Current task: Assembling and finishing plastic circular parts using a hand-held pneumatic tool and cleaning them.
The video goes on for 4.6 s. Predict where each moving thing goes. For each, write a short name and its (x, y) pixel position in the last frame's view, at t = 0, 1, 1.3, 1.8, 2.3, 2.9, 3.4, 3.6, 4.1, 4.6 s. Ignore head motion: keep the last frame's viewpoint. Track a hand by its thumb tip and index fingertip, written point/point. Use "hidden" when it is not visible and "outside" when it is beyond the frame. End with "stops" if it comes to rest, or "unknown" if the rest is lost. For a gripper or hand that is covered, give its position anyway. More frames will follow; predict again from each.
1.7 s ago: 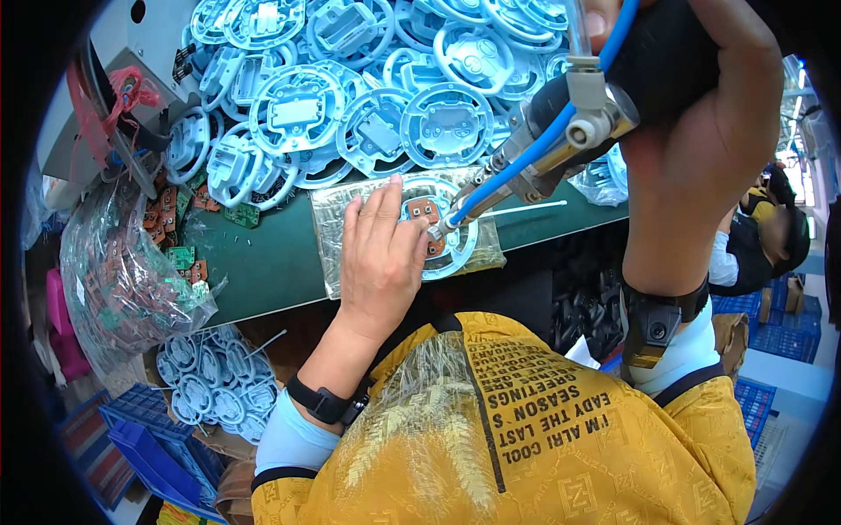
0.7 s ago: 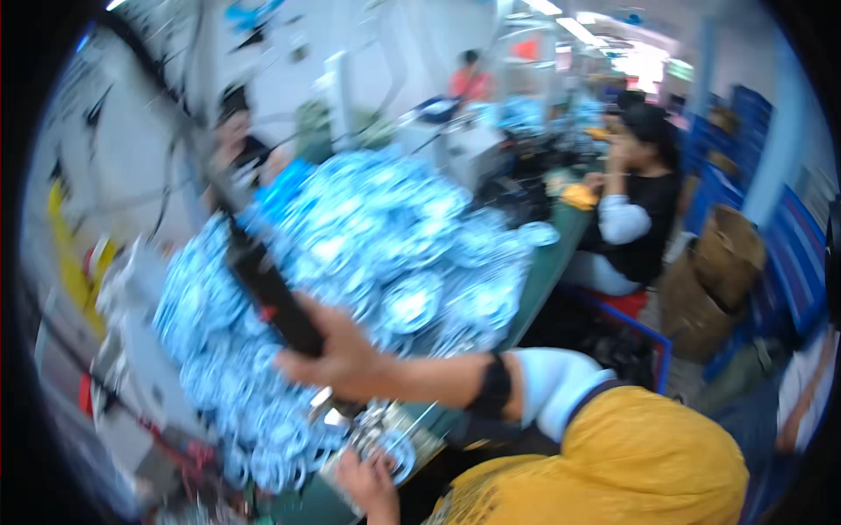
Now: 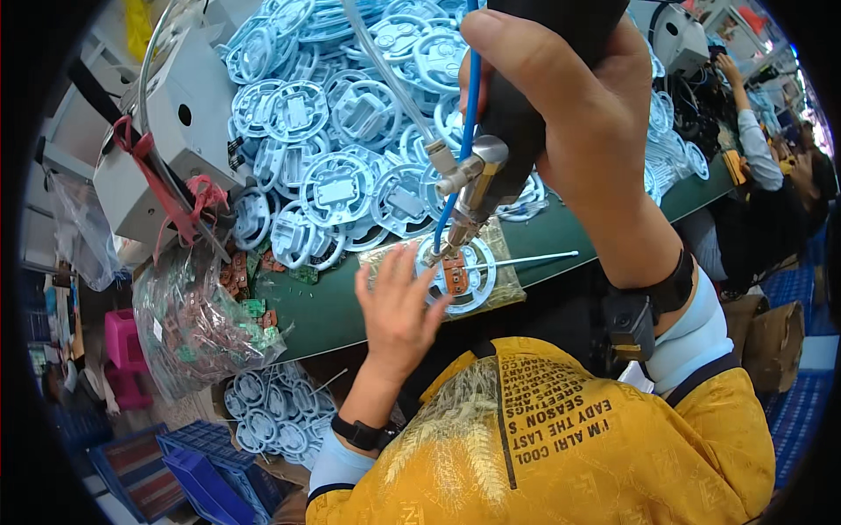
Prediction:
black pneumatic screwdriver: (519, 105) (503, 115) (498, 116) (571, 106) (548, 155) (567, 149) (549, 166) (542, 170) (592, 65) (601, 12)
left hand: (438, 292)/(427, 263) (460, 314)/(455, 277) (461, 315)/(455, 277) (457, 313)/(454, 276) (462, 304)/(459, 274) (465, 306)/(454, 273) (469, 304)/(454, 274) (468, 304)/(452, 273) (465, 305)/(448, 270) (386, 227)/(371, 208)
right hand: (462, 25)/(481, 3) (434, 28)/(451, 32) (435, 29)/(444, 34) outside (493, 104)/(495, 33) (540, 67)/(525, 11) (511, 107)/(521, 66) (501, 108)/(525, 98) (539, 83)/(527, 19) (672, 62)/(719, 37)

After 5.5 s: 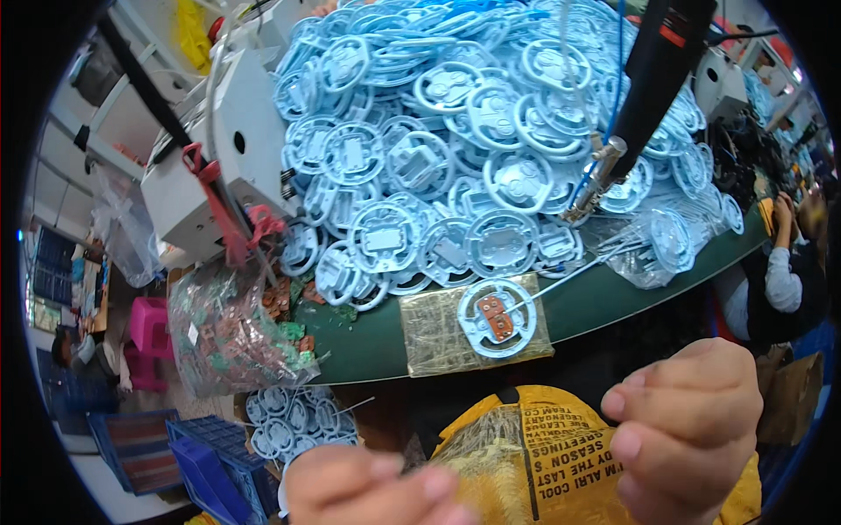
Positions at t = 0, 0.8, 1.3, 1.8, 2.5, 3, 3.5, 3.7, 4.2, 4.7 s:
blue wheel cover half: (518, 180) (497, 180) (460, 261) (492, 315) (488, 325) (479, 329) (483, 312) (477, 303) (477, 306) (487, 329)
left hand: outside (468, 179)/(456, 182) (420, 267)/(421, 260) (457, 326)/(444, 305) (465, 324)/(468, 298) (459, 328)/(470, 309) (452, 314)/(454, 304) (473, 320)/(464, 310) (469, 315)/(469, 316) (462, 330)/(465, 314)
right hand: (617, 468)/(622, 466) (556, 308)/(557, 307) (505, 263)/(516, 204) (517, 316)/(532, 284) (508, 362)/(490, 279) (510, 364)/(468, 295) (513, 359)/(473, 279) (502, 344)/(477, 263) (492, 336)/(489, 259) (520, 358)/(478, 286)

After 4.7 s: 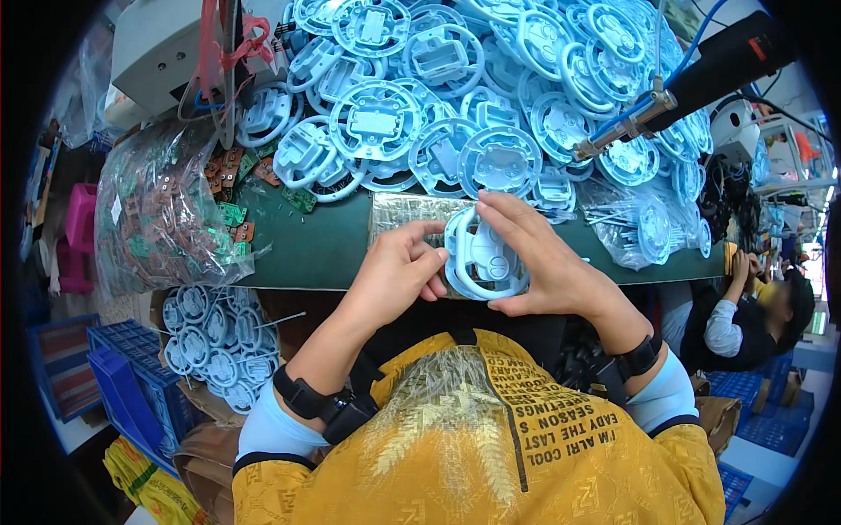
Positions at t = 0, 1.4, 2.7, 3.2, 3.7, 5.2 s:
blue wheel half with circuit board and stick: (484, 259) (476, 262) (483, 279) (458, 268) (448, 247) (461, 261)
blue wheel cover half: (490, 253) (478, 256) (482, 271) (461, 263) (452, 244) (464, 256)
left hand: (445, 250)/(447, 233) (457, 258)/(453, 235) (462, 278)/(455, 256) (438, 273)/(436, 253) (424, 253)/(425, 225) (458, 206)/(465, 209)
right hand: (499, 299)/(483, 203) (466, 313)/(463, 218) (465, 326)/(461, 259) (449, 314)/(445, 250) (432, 295)/(439, 234) (490, 274)/(485, 272)

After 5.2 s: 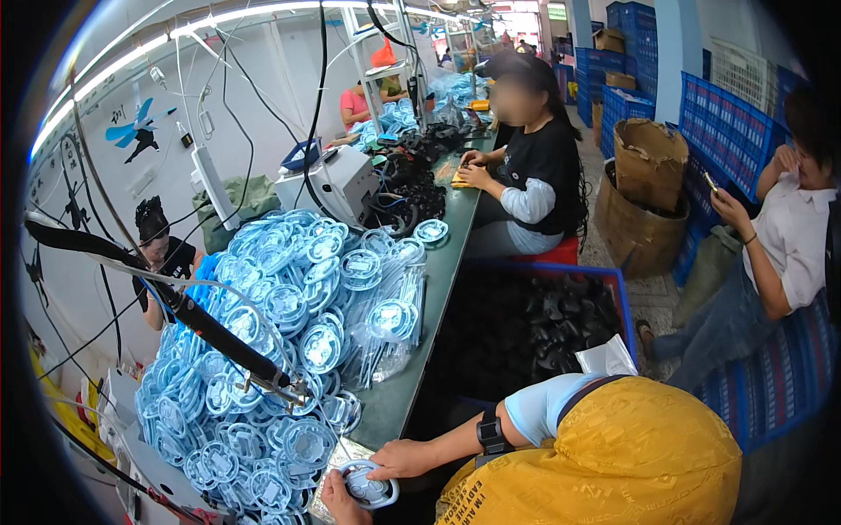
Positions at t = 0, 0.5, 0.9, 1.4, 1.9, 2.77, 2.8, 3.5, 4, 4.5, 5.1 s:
black pneumatic screwdriver: (223, 341) (223, 341) (243, 361) (211, 433) (215, 451) (215, 459) (215, 461) (213, 451) (219, 464) (207, 455) (215, 461)
blue wheel half with circuit board and stick: (367, 486) (332, 466) (343, 483) (357, 480) (359, 479) (352, 480) stops
blue wheel cover half: (367, 482) (334, 467) (345, 485) (359, 481) (361, 481) (354, 482) stops
left hand: (337, 472)/(345, 466) (340, 486)/(325, 479) (375, 500)/(344, 490) (382, 495)/(337, 485) (384, 495)/(339, 485) (380, 492)/(308, 487) (380, 492)/(308, 488) (383, 493)/(308, 490) (382, 491)/(308, 485) (338, 486)/(311, 482) (317, 472)/(307, 471)
right hand: (367, 479)/(382, 472) (362, 458)/(373, 448) (228, 339)/(231, 331) (193, 404)/(187, 377) (197, 420)/(193, 400) (187, 430)/(184, 408) (188, 433)/(183, 409) (169, 428)/(168, 394) (200, 434)/(192, 415) (171, 423)/(169, 414) (171, 428)/(161, 413)

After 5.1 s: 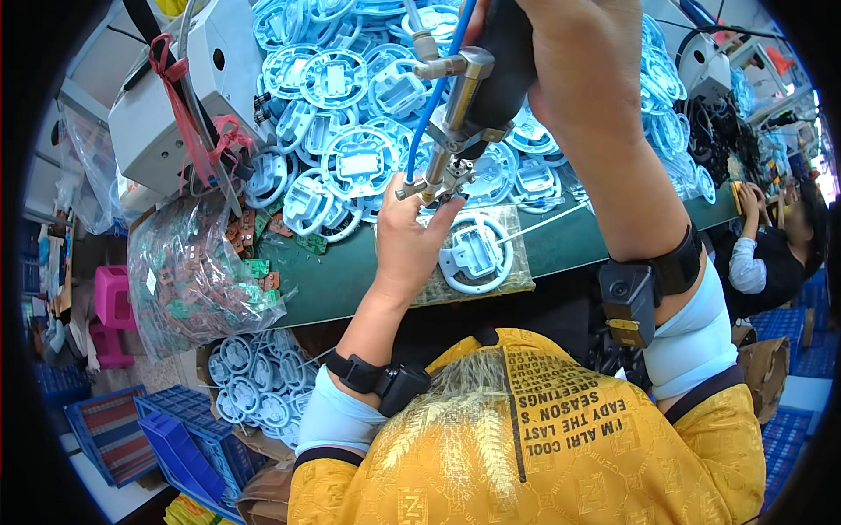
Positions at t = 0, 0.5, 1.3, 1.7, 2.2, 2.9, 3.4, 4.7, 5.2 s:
black pneumatic screwdriver: (499, 72) (503, 104) (508, 135) (520, 132) (518, 131) (551, 114) (584, 104) (622, 165) (678, 55)
left hand: (457, 206)/(448, 192) (439, 248)/(426, 235) (463, 284)/(446, 239) (442, 269)/(448, 259) (469, 295)/(447, 235) (465, 294)/(447, 234) (497, 277)/(477, 219) (483, 286)/(469, 221) (467, 275)/(452, 220)
right hand: outside outside (476, 39)/outside outside (457, 11)/outside (536, 60)/(519, 25) (565, 13)/(567, 15) (620, 70)/(620, 77) (653, 29)/(655, 12)

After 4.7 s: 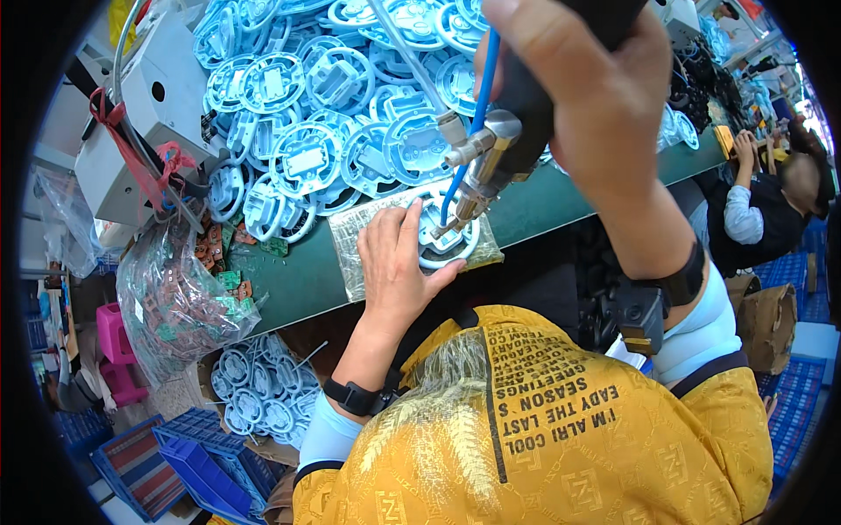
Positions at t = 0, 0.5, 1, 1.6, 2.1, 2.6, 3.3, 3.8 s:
black pneumatic screwdriver: (528, 102) outside outside outside (486, 32) (510, 70) (581, 55) (564, 76)
blue wheel half with circuit board and stick: (440, 228) (429, 224) (405, 225) (437, 216) (433, 211) (426, 226) (422, 228) (418, 228)
blue wheel cover half: (440, 232) (428, 227) (403, 228) (436, 219) (434, 215) (426, 230) (423, 232) (419, 232)
left hand: (450, 265)/(421, 201) (433, 257)/(406, 203) (418, 252)/(392, 190) (448, 251)/(418, 202) (453, 251)/(415, 193) (444, 262)/(406, 201) (457, 247)/(463, 224) (451, 245)/(461, 229)
right hand: outside/(501, 2) outside (449, 27)/outside outside unknown

